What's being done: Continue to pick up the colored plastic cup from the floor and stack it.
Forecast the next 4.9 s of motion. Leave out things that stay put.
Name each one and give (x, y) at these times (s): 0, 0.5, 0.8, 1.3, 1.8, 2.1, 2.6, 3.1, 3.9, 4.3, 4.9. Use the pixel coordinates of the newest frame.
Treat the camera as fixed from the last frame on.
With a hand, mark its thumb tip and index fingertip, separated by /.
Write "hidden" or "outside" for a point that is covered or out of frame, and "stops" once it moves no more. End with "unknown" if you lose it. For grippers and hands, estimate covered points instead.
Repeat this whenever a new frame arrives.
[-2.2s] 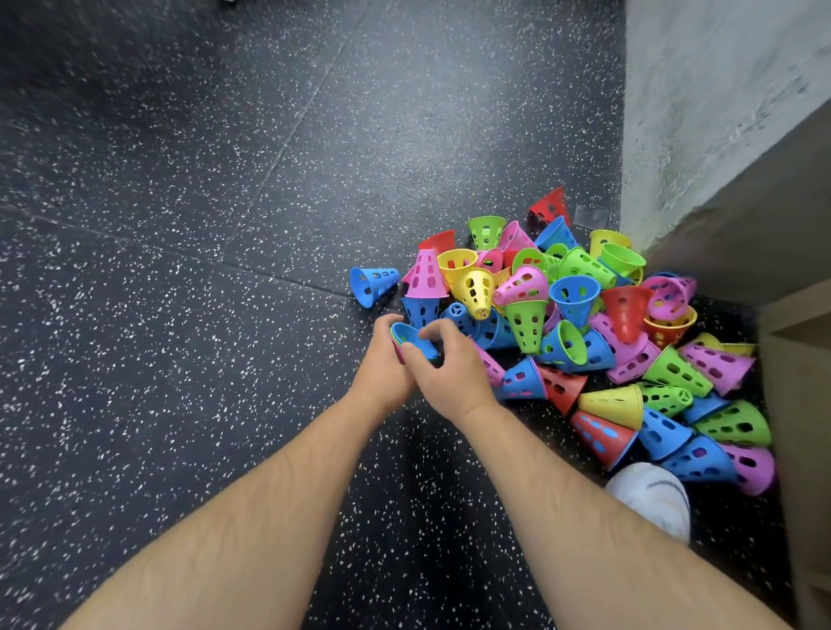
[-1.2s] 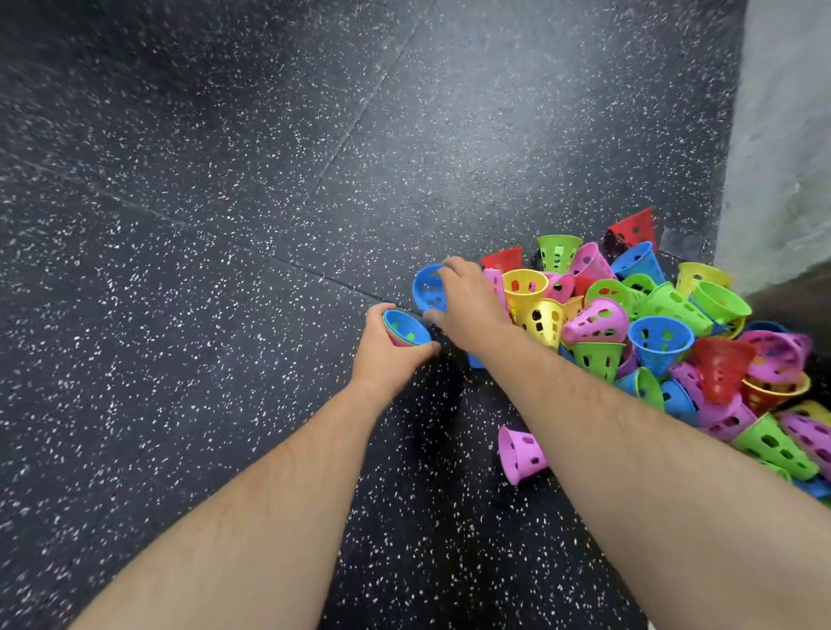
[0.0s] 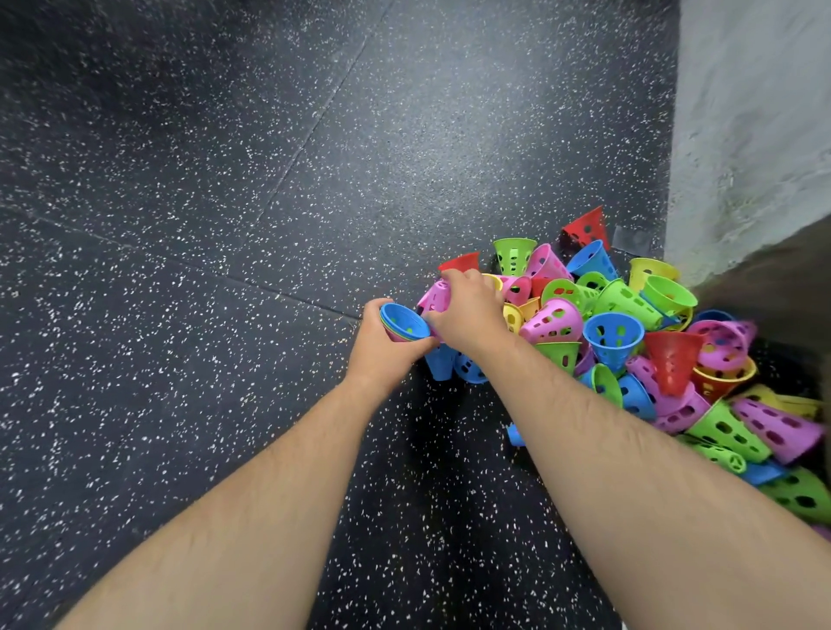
stack of colored plastic cups: (404, 323) (413, 329) (444, 338) (527, 341) (483, 428) (476, 485) (484, 485) (508, 479) (527, 470) (516, 469) (535, 471)
pink plastic cup: (435, 297) (465, 295) (480, 330) (562, 315) hidden hidden hidden hidden hidden hidden hidden
pink plastic cup: (551, 531) (551, 531) (551, 531) (551, 531) (551, 531) (557, 533) (564, 537) (553, 474) hidden hidden hidden
blue cup with pink cup nested inside: (515, 435) (515, 435) (515, 435) (515, 435) (515, 435) (515, 435) (515, 435) (524, 430) (536, 422) (534, 422) (529, 455)
left hand: (440, 343)/(399, 308) (448, 350)/(408, 311) (481, 374)/(448, 321) (559, 383)/(526, 326) (515, 465)/(479, 414) (510, 524)/(471, 466) (514, 524)/(482, 467) (539, 519)/(510, 457) (559, 506)/(526, 448) (549, 504)/(514, 449) (576, 512)/(533, 452)
right hand: (427, 309)/(445, 273) (475, 303)/(492, 276) (480, 351)/(472, 288) (542, 330)/(579, 306) (538, 462)/(525, 422) (561, 577)/(519, 553) (564, 519)/(546, 503) (559, 444)/(540, 427) (557, 442)/(571, 430) (571, 442)/(568, 441) (574, 489)/(564, 470)

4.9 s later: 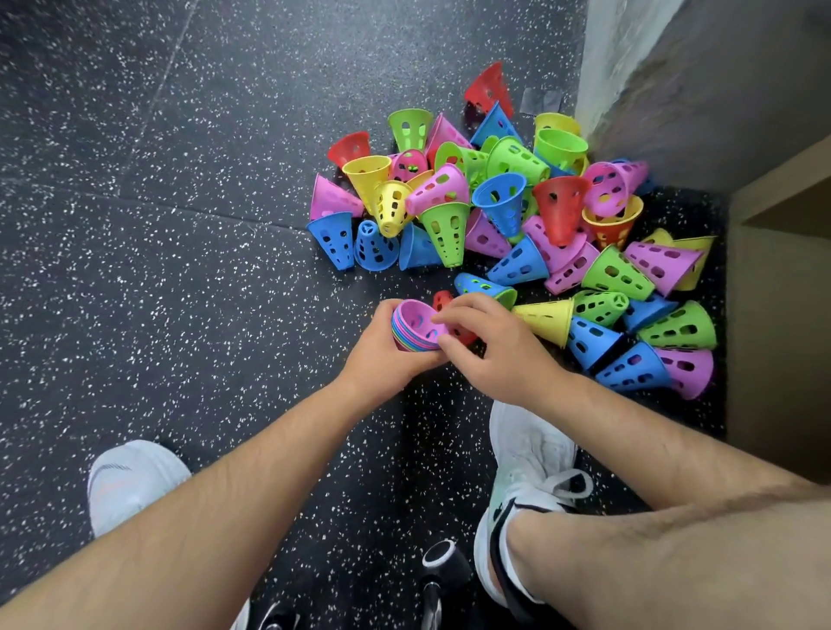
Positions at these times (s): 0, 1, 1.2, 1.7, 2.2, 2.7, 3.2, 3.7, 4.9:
stack of colored plastic cups: (415, 329) (403, 333) (408, 329) (442, 321) (435, 319) (454, 328) (477, 354) (454, 332) (413, 287)
red plastic cup: (448, 309) (432, 292) (421, 309) hidden hidden hidden hidden hidden hidden
blue cup with green cup nested inside: (484, 290) hidden hidden (484, 292) (482, 289) (469, 319) hidden hidden hidden
red cup with blue cup nested inside: (503, 357) (503, 357) (503, 357) (503, 357) (503, 357) (516, 356) (527, 356) (521, 322) hidden
left hand: (451, 356)/(418, 314) (431, 362)/(404, 317) (441, 359)/(412, 309) (468, 353)/(443, 304) (459, 351)/(434, 304) (479, 364)/(456, 313) (497, 394)/(476, 340) (480, 367)/(454, 320) (437, 318)/(409, 277)
right hand: (445, 335)/(437, 320) (465, 274)/(459, 263) (448, 291)/(439, 282) (495, 301)/(514, 299) (498, 289)/(509, 307) (487, 335)/(477, 321) (534, 373)/(534, 385) (520, 355)/(524, 307) (451, 257)/(448, 232)

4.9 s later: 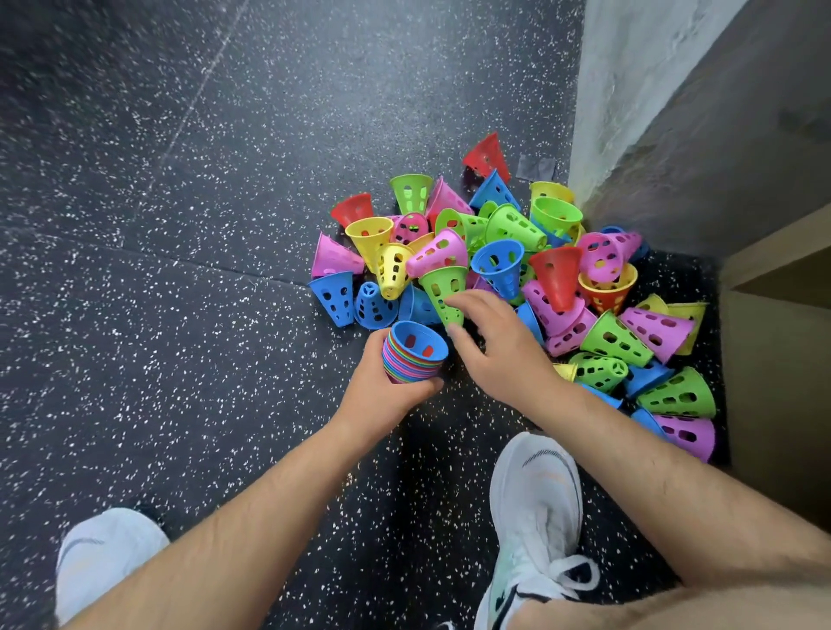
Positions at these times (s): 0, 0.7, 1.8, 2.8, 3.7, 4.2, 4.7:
stack of colored plastic cups: (413, 353) (404, 334) (376, 347) (379, 347) (370, 331) (379, 335) (387, 340)
blue plastic cup: (418, 305) (418, 305) (417, 312) (391, 310) hidden hidden hidden
yellow plastic cup: (393, 270) (393, 270) (393, 270) (393, 270) (400, 290) (389, 297) hidden
pink plastic cup: (438, 253) (438, 253) (438, 253) (438, 253) (438, 253) (438, 253) (433, 305)
left hand: (437, 386)/(409, 342) (433, 362)/(399, 322) (405, 375)/(371, 336) (407, 375)/(375, 337) (402, 357)/(366, 325) (413, 358)/(378, 330) (415, 369)/(383, 335)
right hand: (452, 327)/(449, 301) (452, 281)/(452, 275) (444, 339)/(423, 318) (410, 305)/(408, 300) (419, 283)/(421, 285) (421, 286)/(415, 282) (440, 313)/(431, 291)

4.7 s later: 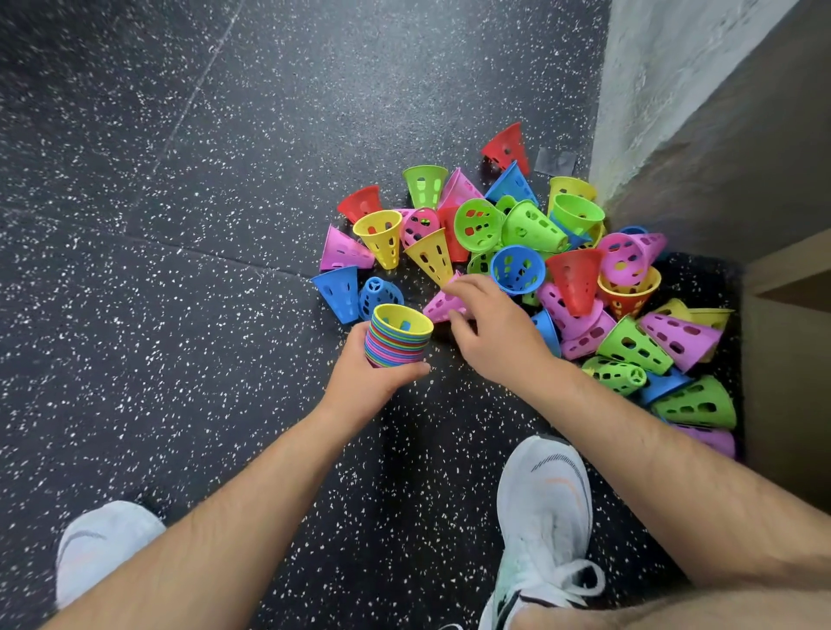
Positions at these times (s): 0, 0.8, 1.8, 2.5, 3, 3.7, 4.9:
stack of colored plastic cups: (396, 338) (388, 335) (334, 339) (337, 346) (327, 341) (291, 329) (294, 327)
pink plastic cup: (445, 303) (428, 267) hidden hidden hidden hidden hidden
blue plastic cup: (379, 295) (379, 295) (379, 295) (403, 337) (335, 287) hidden hidden
pink plastic cup: (344, 251) (344, 251) (344, 251) (344, 251) (344, 251) (344, 251) (342, 283)
left hand: (425, 369)/(392, 333) (418, 356)/(387, 337) (364, 364)/(328, 338) (367, 369)/(332, 344) (359, 365)/(322, 346) (324, 349)/(286, 331) (328, 352)/(282, 333)
right hand: (452, 312)/(444, 288) (446, 268)/(442, 261) (366, 290)/(362, 286) (399, 324)/(397, 314) (346, 274)/(342, 274) (336, 293)/(322, 262) (337, 274)/(304, 258)

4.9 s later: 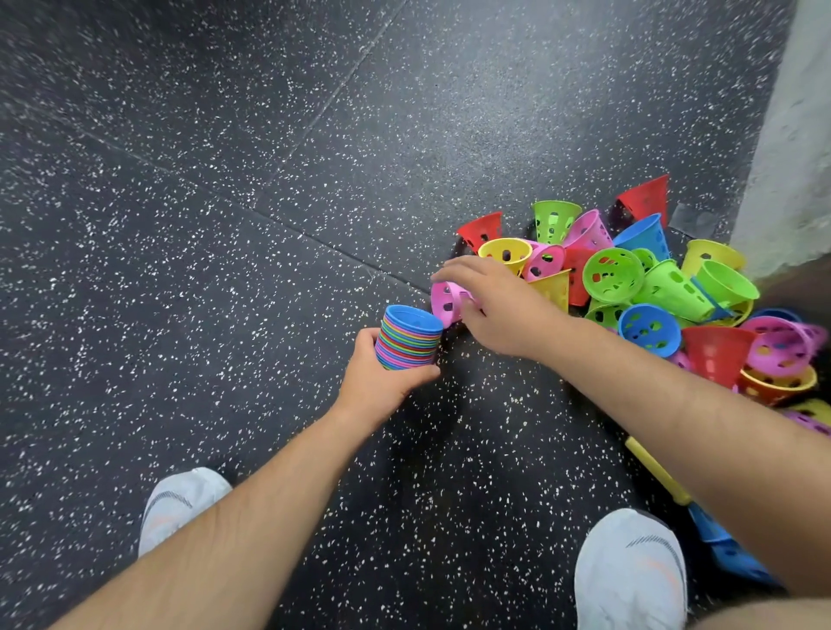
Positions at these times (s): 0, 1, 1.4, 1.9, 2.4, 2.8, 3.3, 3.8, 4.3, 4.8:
stack of colored plastic cups: (408, 339) (423, 343) (446, 336) (439, 335) (427, 295) (439, 295) (478, 320) (443, 352) (437, 341) (489, 337)
pink plastic cup: (451, 301) (467, 283) (467, 296) hidden hidden hidden hidden hidden hidden hidden
red plastic cup: (480, 230) (480, 230) (480, 230) (480, 230) (466, 238) (489, 247) (509, 281) hidden hidden hidden
yellow plastic cup: (505, 255) (505, 255) (505, 255) (505, 255) (505, 255) (505, 255) (505, 255) (473, 295) (471, 290) (514, 291)
left hand: (438, 372)/(393, 342) (450, 379)/(409, 348) (473, 373)/(429, 339) (464, 371)/(426, 338) (450, 328)/(417, 307) (468, 323)/(430, 308) (508, 356)/(468, 325) (475, 385)/(434, 357) (462, 370)/(429, 346) (513, 372)/(481, 342)
right hand: (467, 298)/(436, 275) (490, 295)/(491, 290) (499, 300)/(488, 292) (480, 303)/(469, 281) (475, 254)/(464, 228) (494, 243)/(497, 245) (518, 285)/(512, 281) (507, 320)/(485, 300) (501, 310)/(481, 297) (546, 294)/(542, 288)

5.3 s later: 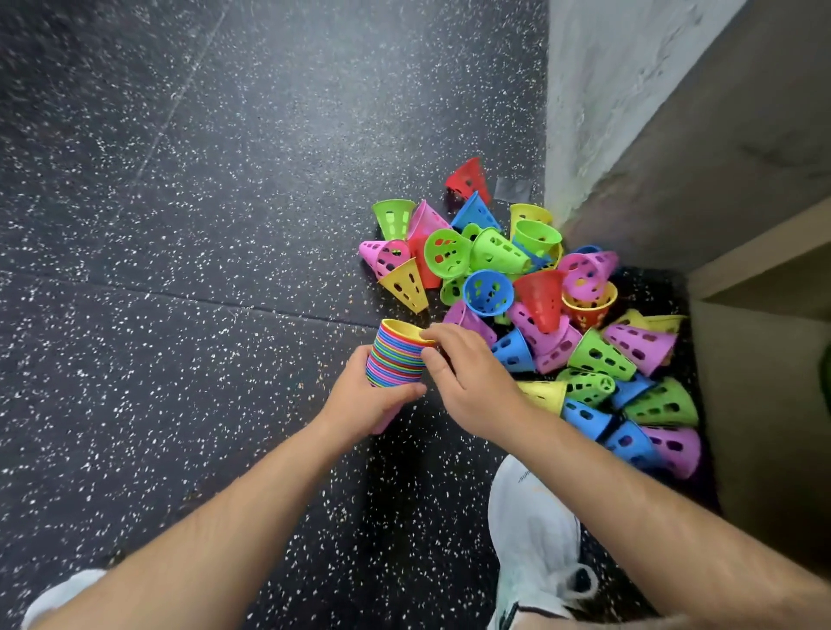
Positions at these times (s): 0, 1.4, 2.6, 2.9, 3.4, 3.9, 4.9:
stack of colored plastic cups: (397, 357) (422, 381) (415, 351) (402, 347) (377, 331) (361, 337) (326, 334)
pink plastic cup: (469, 322) (453, 327) hidden hidden hidden hidden hidden
blue plastic cup: (488, 292) (488, 292) (449, 287) (410, 305) hidden hidden hidden
yellow plastic cup: (405, 284) (405, 284) (405, 284) (405, 284) (397, 286) (398, 301) (324, 303)
pink plastic cup: (386, 256) (386, 256) (386, 256) (386, 256) (386, 256) (386, 256) (321, 267)
left hand: (422, 390)/(393, 358) (449, 413)/(416, 384) (440, 380)/(410, 356) (428, 372)/(396, 350) (403, 356)/(372, 339) (389, 363)/(357, 352) (360, 353)/(325, 347)
right hand: (428, 352)/(423, 337) (478, 309)/(476, 306) (482, 284)/(477, 278) (442, 301)/(430, 296) (414, 289)/(394, 265) (412, 294)/(409, 289) (349, 272)/(333, 265)

